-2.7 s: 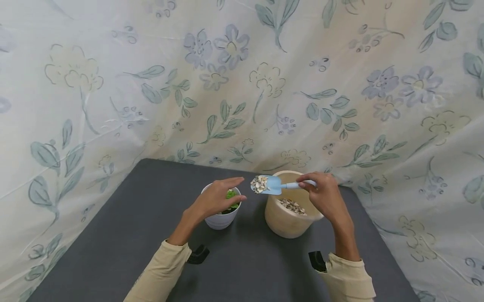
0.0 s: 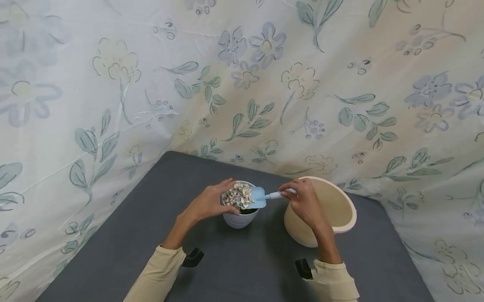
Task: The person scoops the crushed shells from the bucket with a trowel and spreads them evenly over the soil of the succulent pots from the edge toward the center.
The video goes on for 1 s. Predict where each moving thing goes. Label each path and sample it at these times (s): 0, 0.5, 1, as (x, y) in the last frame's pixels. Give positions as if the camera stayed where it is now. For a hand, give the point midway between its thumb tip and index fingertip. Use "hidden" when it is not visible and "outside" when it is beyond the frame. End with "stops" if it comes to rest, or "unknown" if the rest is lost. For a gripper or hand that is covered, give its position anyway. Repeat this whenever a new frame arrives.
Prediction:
scoop of crushed shells: (241, 197) (239, 201) (232, 203)

